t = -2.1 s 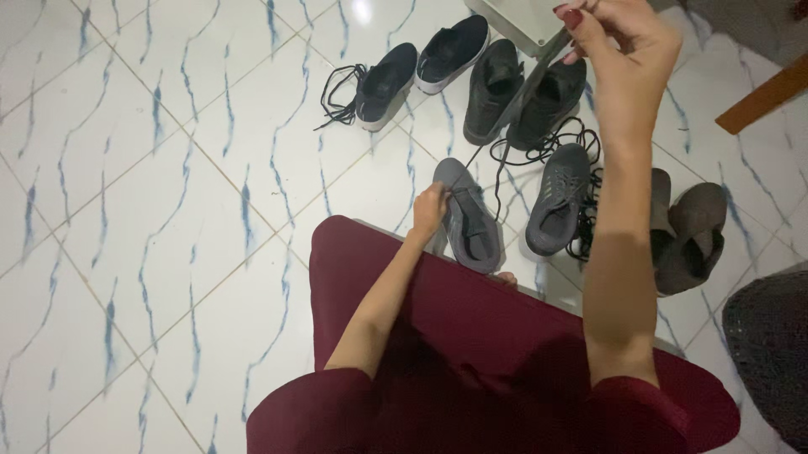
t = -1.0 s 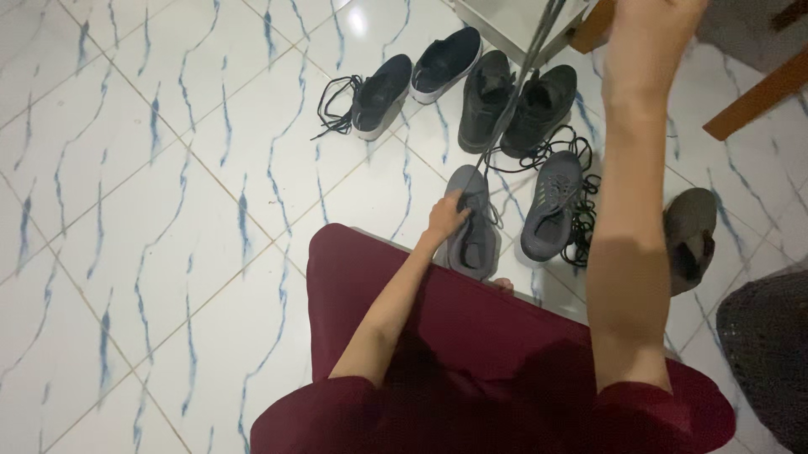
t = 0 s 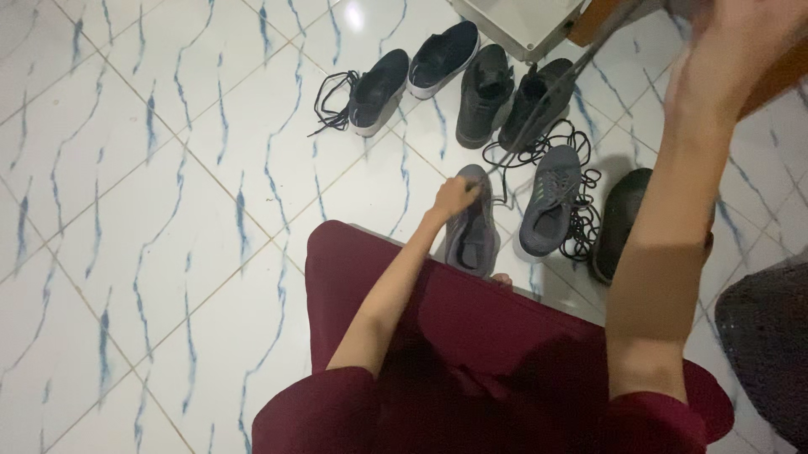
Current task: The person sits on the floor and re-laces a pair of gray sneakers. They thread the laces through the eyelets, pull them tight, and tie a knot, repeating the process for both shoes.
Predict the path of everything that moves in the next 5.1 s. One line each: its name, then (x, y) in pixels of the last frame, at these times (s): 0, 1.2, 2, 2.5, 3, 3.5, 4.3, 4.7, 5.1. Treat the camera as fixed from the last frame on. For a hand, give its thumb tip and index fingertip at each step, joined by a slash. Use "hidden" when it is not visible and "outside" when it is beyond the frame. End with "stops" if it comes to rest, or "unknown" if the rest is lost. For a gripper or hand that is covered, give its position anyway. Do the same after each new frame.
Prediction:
dark gray shoelace: (524, 132) (463, 201) (459, 204) (464, 201) (459, 218) (457, 213) (437, 203) (398, 196) (376, 194)
left hand: (479, 188)/(479, 184) (411, 137)/(402, 114) (460, 217)/(454, 215) (444, 208)/(446, 210) (440, 225)/(445, 224) (454, 217)/(449, 218) (398, 168)/(400, 167) (273, 135)/(270, 137) (177, 124)/(175, 128)
right hand: outside (644, 174)/(654, 156) (536, 183)/(532, 174) (477, 199)/(476, 196) (465, 217)/(465, 216) (469, 216)/(470, 201) (476, 224)/(479, 208) (484, 227)/(489, 219) (487, 225)/(490, 216)

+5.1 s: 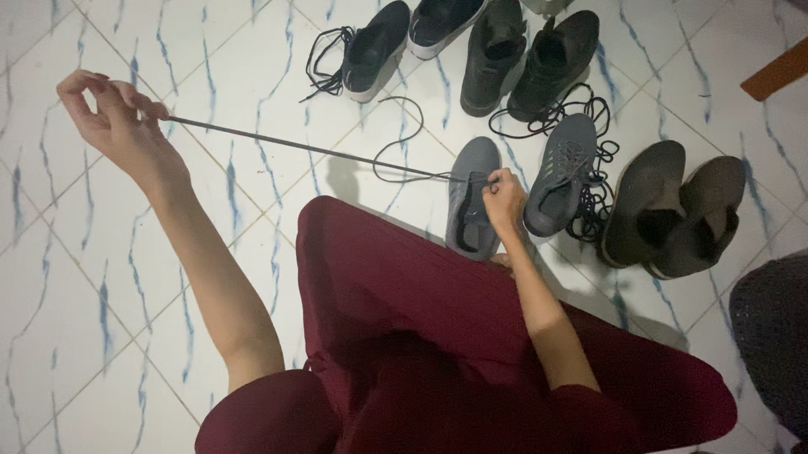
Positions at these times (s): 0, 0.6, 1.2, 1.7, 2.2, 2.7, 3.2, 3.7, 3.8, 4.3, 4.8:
dark gray shoelace: (360, 159) (416, 186) (400, 179) (422, 176) (412, 147) (363, 148) (415, 179) (407, 191) stops
left hand: (109, 79)/(109, 84) (402, 174)/(397, 171) (452, 168)/(442, 184) (447, 142)/(457, 148) (289, 69)/(310, 72) (89, 65)/(117, 65) (419, 143)/(432, 135) (478, 188)/(481, 184) (480, 191)/(482, 186) (480, 190)/(480, 183) (484, 200)/(483, 174)

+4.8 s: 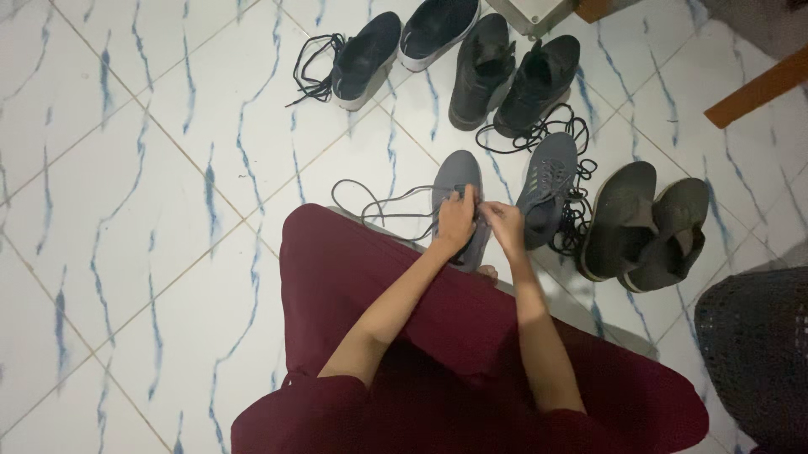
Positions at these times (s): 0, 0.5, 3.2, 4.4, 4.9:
dark gray shoelace: (396, 207) (395, 205) (487, 214) (443, 205) (444, 210)
left hand: (471, 219)/(471, 194) (470, 214)/(477, 188) (389, 162)/(392, 174) (433, 209)/(433, 206) (433, 215)/(436, 213)
right hand: (483, 206)/(483, 204) (483, 206)/(484, 205) outside (472, 208)/(472, 203) (460, 216)/(460, 211)

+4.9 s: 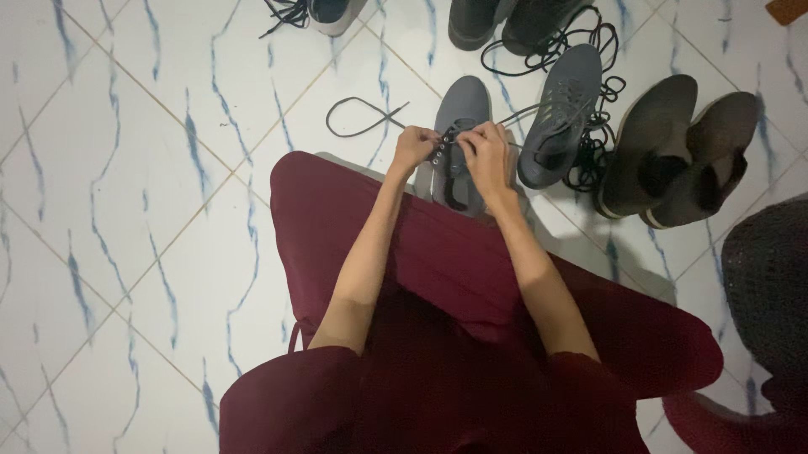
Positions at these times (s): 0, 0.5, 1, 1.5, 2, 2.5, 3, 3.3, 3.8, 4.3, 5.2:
dark gray shoelace: (446, 137) (448, 137) (447, 137) (390, 123) (372, 133) (398, 134) (403, 107) (390, 99) (376, 109) (397, 154) (400, 151)
left hand: (435, 144)/(438, 141) (439, 141)/(440, 140) (437, 134)/(439, 135) (288, 77)/(289, 73) (187, 83)/(189, 84) (403, 127)/(409, 116) (323, 53)/(339, 72) (201, 16)/(232, 30) (138, 6)/outside (463, 133)/(463, 130) (465, 151)/(466, 146)
right hand: (462, 144)/(462, 139) (459, 143)/(458, 139) (468, 147)/(469, 128) (476, 145)/(497, 128) (474, 148)/(489, 135) (472, 148)/(485, 136) (473, 151)/(486, 136) (475, 158)/(486, 143) (477, 158)/(483, 145) (490, 159)/(483, 152) (486, 159)/(481, 154)

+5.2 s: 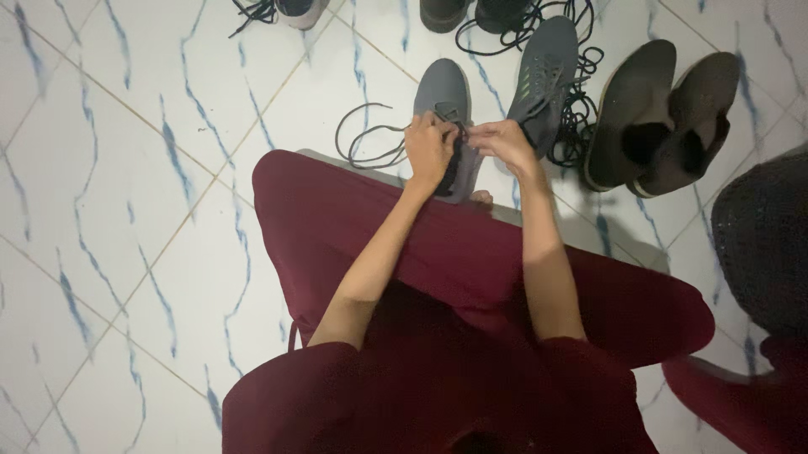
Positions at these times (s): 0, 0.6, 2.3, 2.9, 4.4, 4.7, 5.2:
dark gray shoelace: (385, 139) (439, 117) (468, 137) (441, 127) (451, 129) stops
left hand: (452, 133)/(452, 129) (433, 119)/(425, 108) (358, 117)/(354, 113) (432, 152)/(424, 144) (437, 152)/(439, 125) (448, 155)/(452, 126) (440, 136)/(440, 135)
right hand: (475, 140)/(469, 134) (514, 101)/(507, 100) (786, 141)/(787, 124) (463, 123)/(459, 113) (473, 138)/(475, 136) stops

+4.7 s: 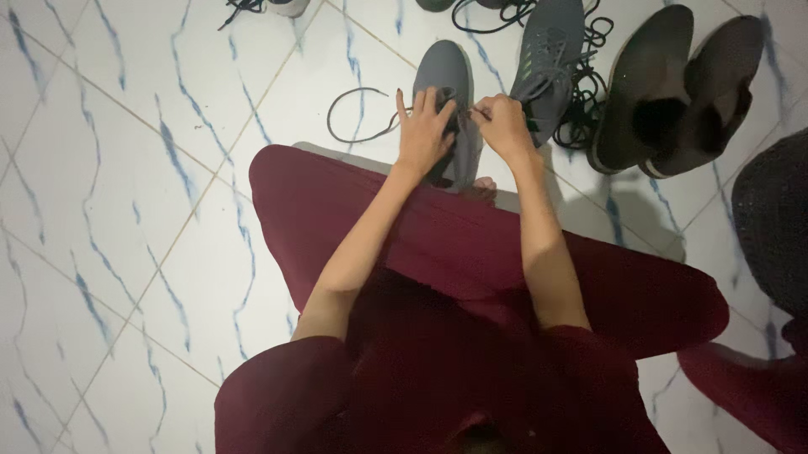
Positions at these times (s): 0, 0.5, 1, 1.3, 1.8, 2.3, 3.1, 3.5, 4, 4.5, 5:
dark gray shoelace: (451, 105) (448, 105) (439, 100) (438, 102) (439, 99) (388, 109) (417, 100) (419, 100) (446, 99) (438, 85) (432, 88)
left hand: (449, 134)/(452, 103) (440, 114)/(440, 113) (389, 78)/(396, 76) (422, 102)/(409, 89) (421, 95)/(426, 96) (348, 72)/(326, 59) (431, 125)/(420, 122) (432, 125)/(420, 126) (436, 119)/(432, 104) (423, 66)/(429, 62) (441, 104)/(445, 80)
right hand: (473, 114)/(476, 109) (471, 118)/(481, 109) (467, 140)/(477, 120) (468, 140)/(473, 117) (470, 138)/(472, 115) (468, 139)/(474, 109) (482, 97)/(484, 86) (448, 113)/(450, 104) (512, 64)/(508, 61) (448, 123)/(455, 91) (457, 99)/(457, 103)

